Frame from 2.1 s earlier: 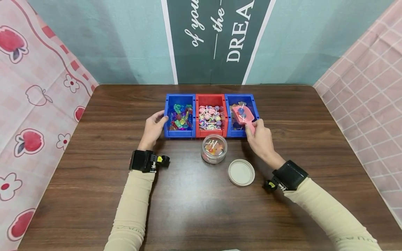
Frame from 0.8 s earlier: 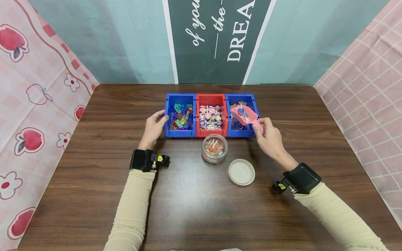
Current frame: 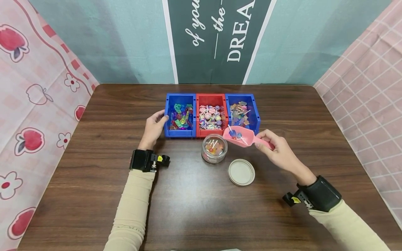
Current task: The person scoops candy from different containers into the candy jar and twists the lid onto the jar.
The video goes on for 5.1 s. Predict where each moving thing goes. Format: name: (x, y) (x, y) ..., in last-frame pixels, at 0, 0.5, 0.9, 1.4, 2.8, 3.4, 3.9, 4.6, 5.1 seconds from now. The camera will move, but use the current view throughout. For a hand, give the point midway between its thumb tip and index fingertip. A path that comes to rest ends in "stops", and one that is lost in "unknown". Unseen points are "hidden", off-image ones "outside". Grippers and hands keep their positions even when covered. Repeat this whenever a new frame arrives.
pink plastic scoop: (244, 137) (241, 146) (241, 146) (241, 145) (240, 143) (249, 130) (248, 123) (242, 120) (244, 119)
right hand: (261, 144) (258, 151) (258, 152) (260, 150) (256, 145) (265, 129) (265, 123) (252, 111) (253, 110)

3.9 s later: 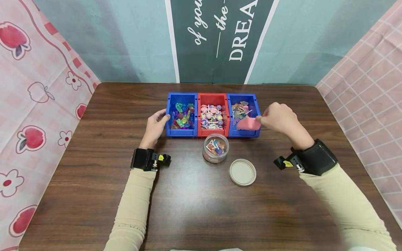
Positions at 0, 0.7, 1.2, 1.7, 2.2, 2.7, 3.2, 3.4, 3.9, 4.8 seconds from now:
pink plastic scoop: (250, 123) (243, 120) stops
right hand: (267, 123) (254, 111) (255, 110) (253, 114) (256, 115) (255, 119) (258, 125) (256, 124) (254, 127) (255, 128)

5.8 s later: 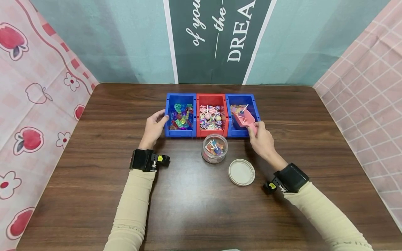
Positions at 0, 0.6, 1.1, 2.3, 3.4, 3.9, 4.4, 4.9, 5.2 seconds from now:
pink plastic scoop: (246, 119) (249, 120) (250, 122) (242, 147) (241, 142) (242, 142) (242, 143) (246, 143) (247, 141)
right hand: (258, 126) (261, 127) (263, 131) (260, 152) (258, 145) (258, 146) (258, 147) (263, 147) (266, 143)

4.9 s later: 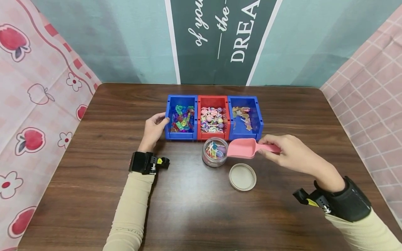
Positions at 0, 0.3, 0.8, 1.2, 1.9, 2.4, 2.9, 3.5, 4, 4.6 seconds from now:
pink plastic scoop: (247, 148) (248, 146) (252, 129) (249, 127) (245, 126) (244, 124) (244, 122) stops
right hand: (264, 153) (268, 149) (272, 130) (263, 127) (256, 123) (257, 131) (258, 126) (256, 129) (256, 125) (256, 129)

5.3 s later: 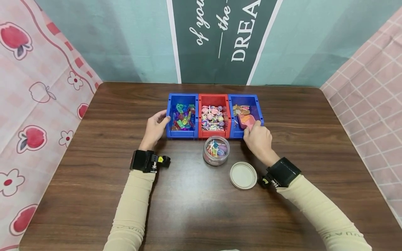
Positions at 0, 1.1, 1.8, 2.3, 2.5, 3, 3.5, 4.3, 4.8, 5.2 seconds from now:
right hand: (257, 127) (257, 125) (257, 121) (257, 122) (257, 124) (258, 125) (258, 124) (259, 125) (260, 124) (265, 125)

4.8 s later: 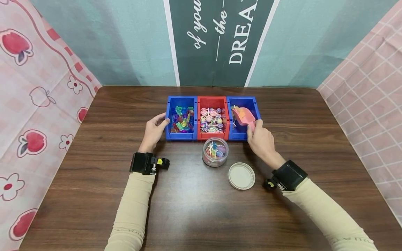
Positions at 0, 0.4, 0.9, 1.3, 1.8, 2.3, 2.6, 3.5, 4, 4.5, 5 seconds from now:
pink plastic scoop: (246, 117) (249, 117) (249, 127) (246, 142) (243, 147) (243, 146) (243, 146) (241, 146) (242, 146) (254, 131) (251, 127)
right hand: (258, 126) (263, 126) (267, 134) (264, 146) (262, 152) (261, 150) (262, 149) (257, 147) (260, 148) (272, 132) (267, 125)

